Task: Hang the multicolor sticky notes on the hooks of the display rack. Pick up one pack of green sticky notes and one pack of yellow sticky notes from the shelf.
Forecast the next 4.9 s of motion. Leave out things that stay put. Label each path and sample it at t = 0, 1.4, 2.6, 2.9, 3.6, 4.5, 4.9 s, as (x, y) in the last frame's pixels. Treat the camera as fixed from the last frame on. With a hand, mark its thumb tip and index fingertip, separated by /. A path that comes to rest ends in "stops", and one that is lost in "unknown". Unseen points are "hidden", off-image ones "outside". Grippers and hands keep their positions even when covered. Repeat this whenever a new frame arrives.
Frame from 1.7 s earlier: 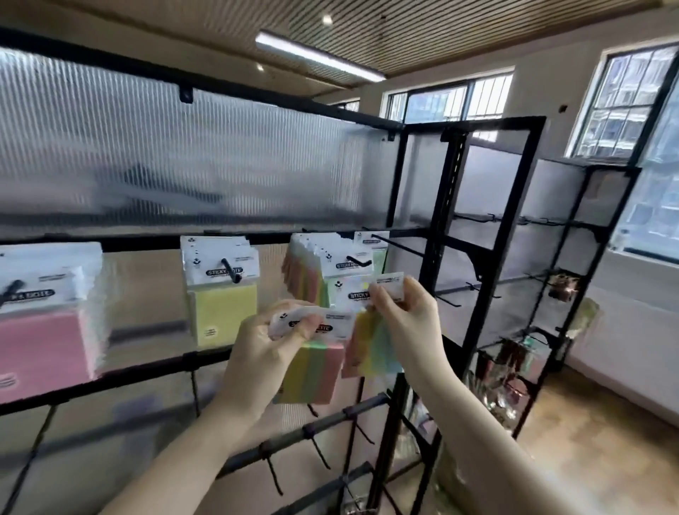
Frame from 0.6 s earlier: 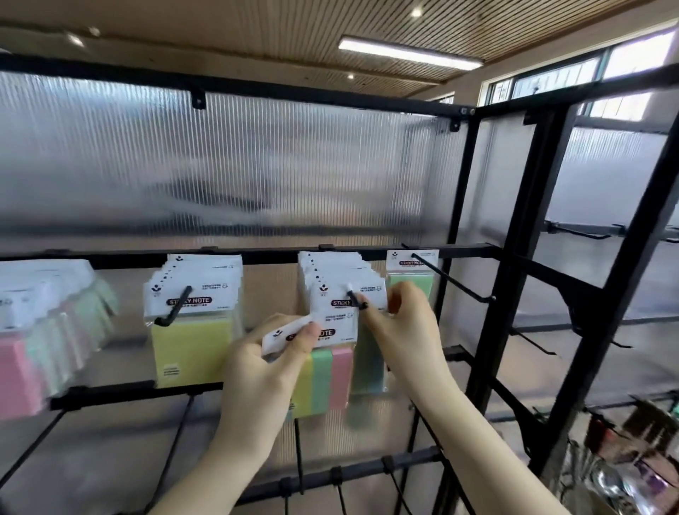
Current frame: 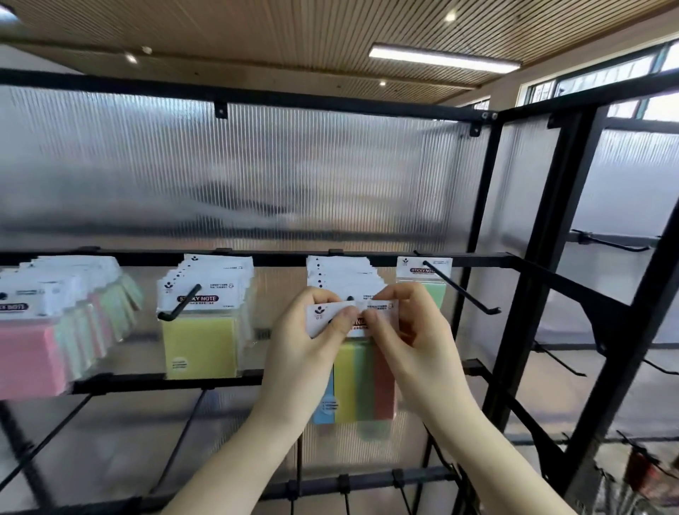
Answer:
multicolor sticky note pack: (359, 363) (373, 343) stops
left hand: (362, 306)/(348, 306) (162, 421)/(186, 386) unknown
right hand: (364, 310)/(373, 305) (263, 363)/(243, 354) outside outside outside outside outside

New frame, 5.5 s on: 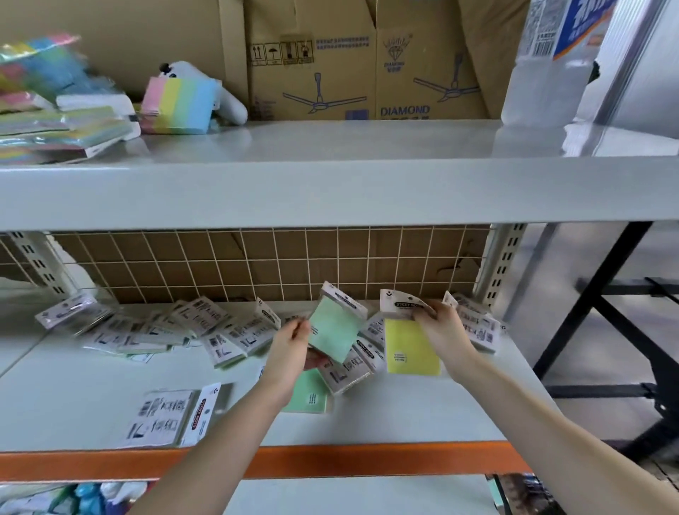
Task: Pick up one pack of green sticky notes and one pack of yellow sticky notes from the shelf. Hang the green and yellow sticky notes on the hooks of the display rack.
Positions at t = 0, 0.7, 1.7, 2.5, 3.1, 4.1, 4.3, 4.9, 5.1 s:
green sticky note pack: (335, 323) (409, 366) outside outside outside outside outside outside outside
yellow sticky note pack: (411, 336) (449, 381) outside outside outside outside outside outside outside
left hand: (309, 324)/(317, 326) (406, 336)/(411, 344) outside outside outside outside outside outside outside
right hand: (416, 310)/(410, 317) (444, 336)/(444, 347) outside outside outside outside outside outside outside

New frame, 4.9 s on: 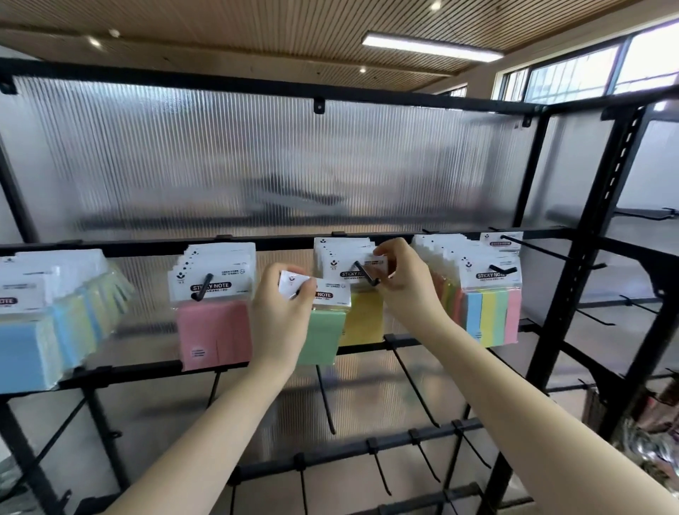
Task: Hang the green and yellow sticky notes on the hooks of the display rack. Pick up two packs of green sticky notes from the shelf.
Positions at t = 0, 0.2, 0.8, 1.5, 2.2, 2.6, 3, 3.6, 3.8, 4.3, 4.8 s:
green sticky note pack: (317, 320) (329, 314) (612, 298) (587, 300) (507, 264) (505, 264) (505, 264) hidden hidden hidden hidden
left hand: (313, 278)/(307, 275) (325, 264)/(316, 262) (613, 246)/(625, 250) (571, 261)/(581, 265) (494, 242)/(486, 249) (508, 291)/(501, 287) (549, 399)/(549, 396) outside outside unknown
right hand: (370, 266)/(376, 250) (406, 242)/(399, 245) (606, 251)/(616, 256) (579, 260)/(584, 263) (515, 241)/(522, 241) (528, 273)/(532, 284) (522, 339)/(524, 352) outside outside outside outside

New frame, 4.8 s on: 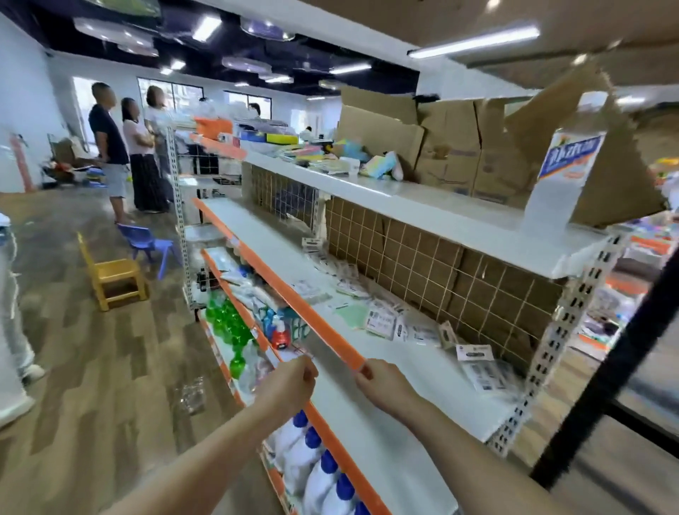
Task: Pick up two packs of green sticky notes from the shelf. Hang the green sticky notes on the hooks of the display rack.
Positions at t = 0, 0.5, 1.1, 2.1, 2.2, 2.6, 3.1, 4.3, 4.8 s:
green sticky note pack: (351, 313) (351, 313) (357, 324) (347, 328) (347, 327) (346, 326) (353, 313) (502, 483) outside
green sticky note pack: (382, 322) (382, 322) (387, 320) (369, 323) (370, 337) (367, 336) (372, 325) outside hidden
left hand: (302, 372)/(314, 374) (330, 317)/(341, 318) (353, 313)/(345, 302) (348, 306)/(354, 310) (353, 306)/(354, 311) (354, 305)/(353, 303) (362, 293)/(360, 295) (537, 441)/(519, 447) outside
right hand: (361, 373)/(364, 386) (371, 323)/(370, 330) (362, 316)/(388, 315) (379, 310)/(378, 308) (382, 323)/(385, 320) (377, 318)/(379, 315) (378, 305)/(381, 312) outside unknown

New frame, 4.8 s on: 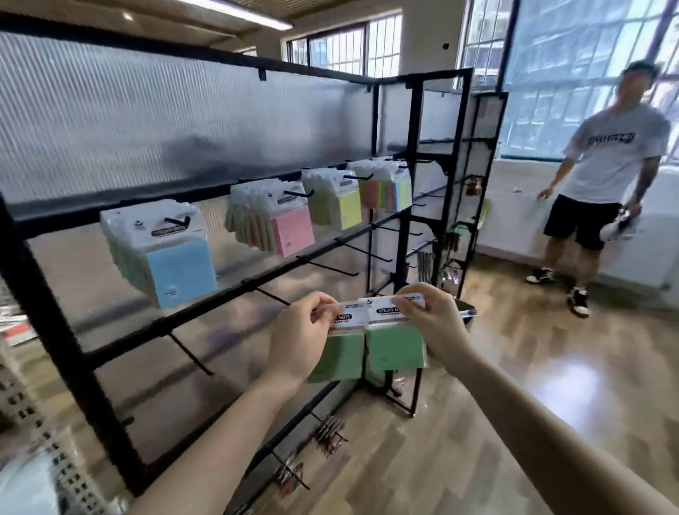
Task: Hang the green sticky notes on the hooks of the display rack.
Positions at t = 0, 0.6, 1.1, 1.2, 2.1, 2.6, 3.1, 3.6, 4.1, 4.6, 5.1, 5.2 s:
green sticky note pack: (338, 343) (406, 243) (447, 206) (449, 197) (434, 183) (418, 189) (408, 189) (446, 185) (437, 174) (420, 177) (390, 176) (390, 176)
green sticky note pack: (396, 334) (437, 225) (482, 169) (484, 159) (475, 138) (463, 145) (436, 150) (475, 133) (475, 133) (475, 133) hidden hidden
left hand: (335, 307)/(340, 314) (407, 218)/(409, 221) (443, 185)/(445, 187) (446, 180)/(448, 182) (431, 166)/(430, 167) (413, 174)/(413, 175) (402, 176)/(403, 175) (441, 171)/(442, 172) (430, 157)/(435, 155) (413, 162)/(418, 160) (385, 160)/(381, 164) (385, 160)/(382, 165)
right hand: (392, 299)/(393, 300) (426, 222)/(428, 220) (445, 178)/(447, 178) (445, 169)/(447, 170) (429, 159)/(432, 162) (408, 162)/(411, 161) (388, 159)/(388, 160) (421, 146)/(420, 147) (431, 159)/(433, 160) (416, 165)/(420, 164) (390, 163)/(391, 160) (389, 164)/(391, 161)

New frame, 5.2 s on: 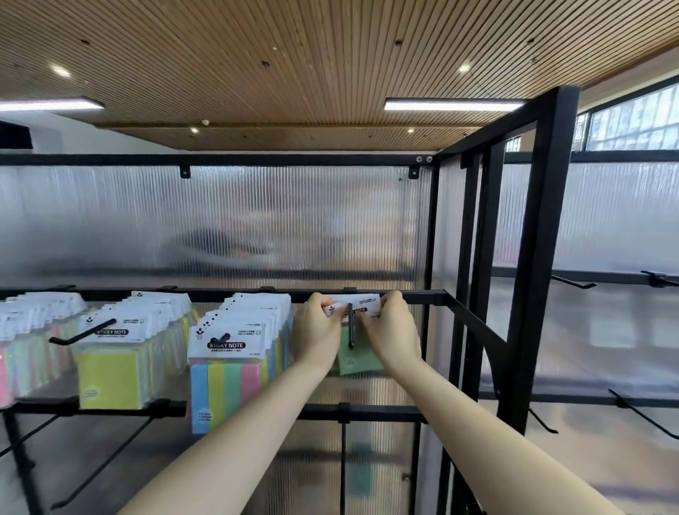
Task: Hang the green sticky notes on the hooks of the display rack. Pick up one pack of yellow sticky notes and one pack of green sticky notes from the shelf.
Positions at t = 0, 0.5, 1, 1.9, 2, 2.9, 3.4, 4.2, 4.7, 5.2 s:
left hand: (344, 301)/(333, 310) (321, 338)/(319, 336) (276, 463)/(286, 452) outside outside outside outside outside outside outside
right hand: (362, 310)/(380, 306) (360, 331)/(381, 337) (311, 440)/(321, 458) outside outside outside outside outside outside outside

